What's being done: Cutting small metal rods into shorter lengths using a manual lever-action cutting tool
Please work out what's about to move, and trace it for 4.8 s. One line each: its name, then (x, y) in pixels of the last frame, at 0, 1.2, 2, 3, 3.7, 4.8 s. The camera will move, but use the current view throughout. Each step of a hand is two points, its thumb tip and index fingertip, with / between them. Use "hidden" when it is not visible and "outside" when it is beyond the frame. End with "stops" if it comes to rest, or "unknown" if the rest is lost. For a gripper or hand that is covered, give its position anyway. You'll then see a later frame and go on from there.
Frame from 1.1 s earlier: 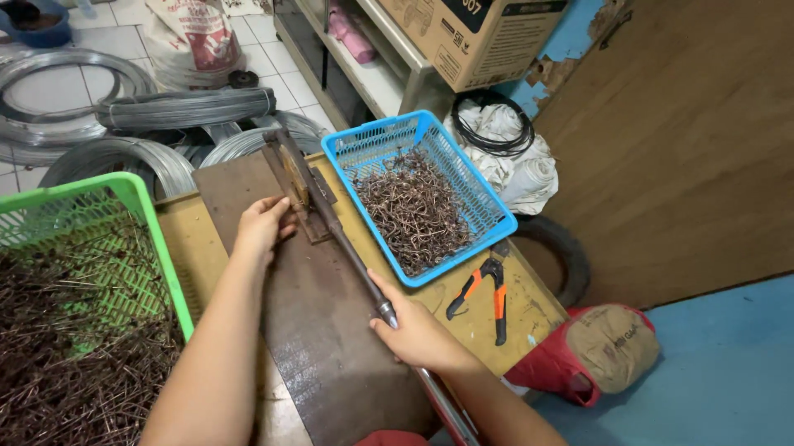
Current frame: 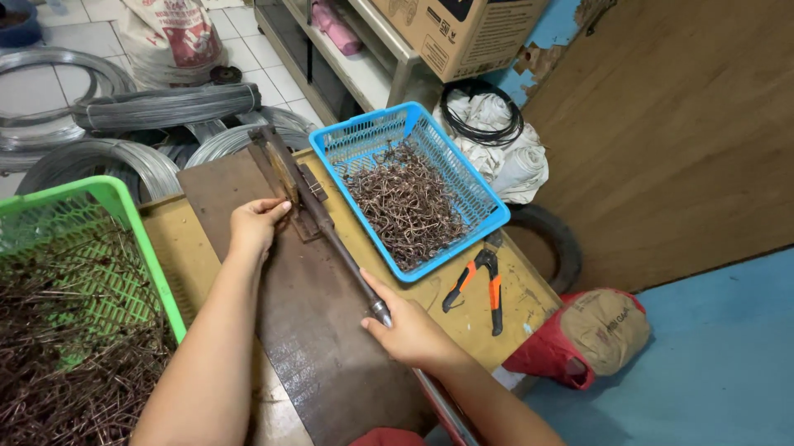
left hand: (290, 203)/(286, 199) (288, 203)/(285, 200) (289, 202)/(286, 200) (278, 198)/(262, 190) (405, 251)/(400, 210) (404, 244)/(404, 205)
right hand: (366, 322)/(360, 270) (369, 319)/(360, 269) (370, 319)/(360, 269) (372, 316)/(363, 271) (370, 318)/(379, 310) (375, 318)/(380, 307)

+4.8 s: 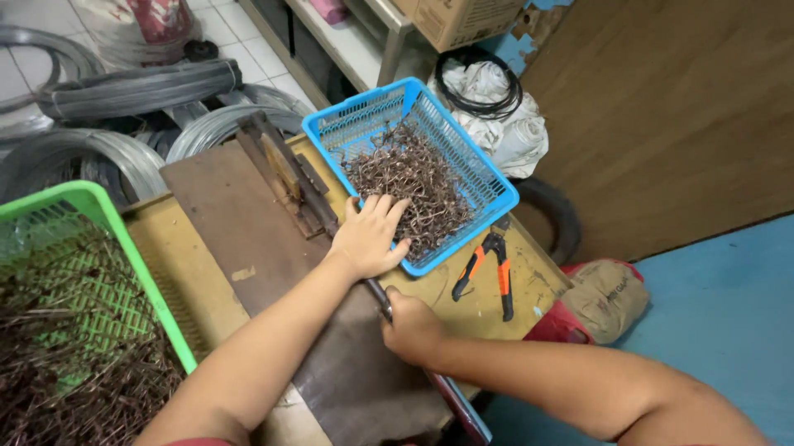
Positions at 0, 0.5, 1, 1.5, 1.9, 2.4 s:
long steel cutter lever: (378, 295) (379, 296) (376, 299) (378, 298) (386, 283) (385, 275)
left hand: (411, 242)/(408, 199) (404, 239)/(404, 206) (278, 208)/(266, 199) (277, 200)/(279, 199) (278, 207)/(278, 204) (286, 212)/(285, 207)
right hand: (384, 318)/(389, 307) (387, 314)/(387, 306) (375, 324)/(384, 304) (373, 323)/(376, 275) (390, 317)/(388, 248) (390, 311)/(383, 243)

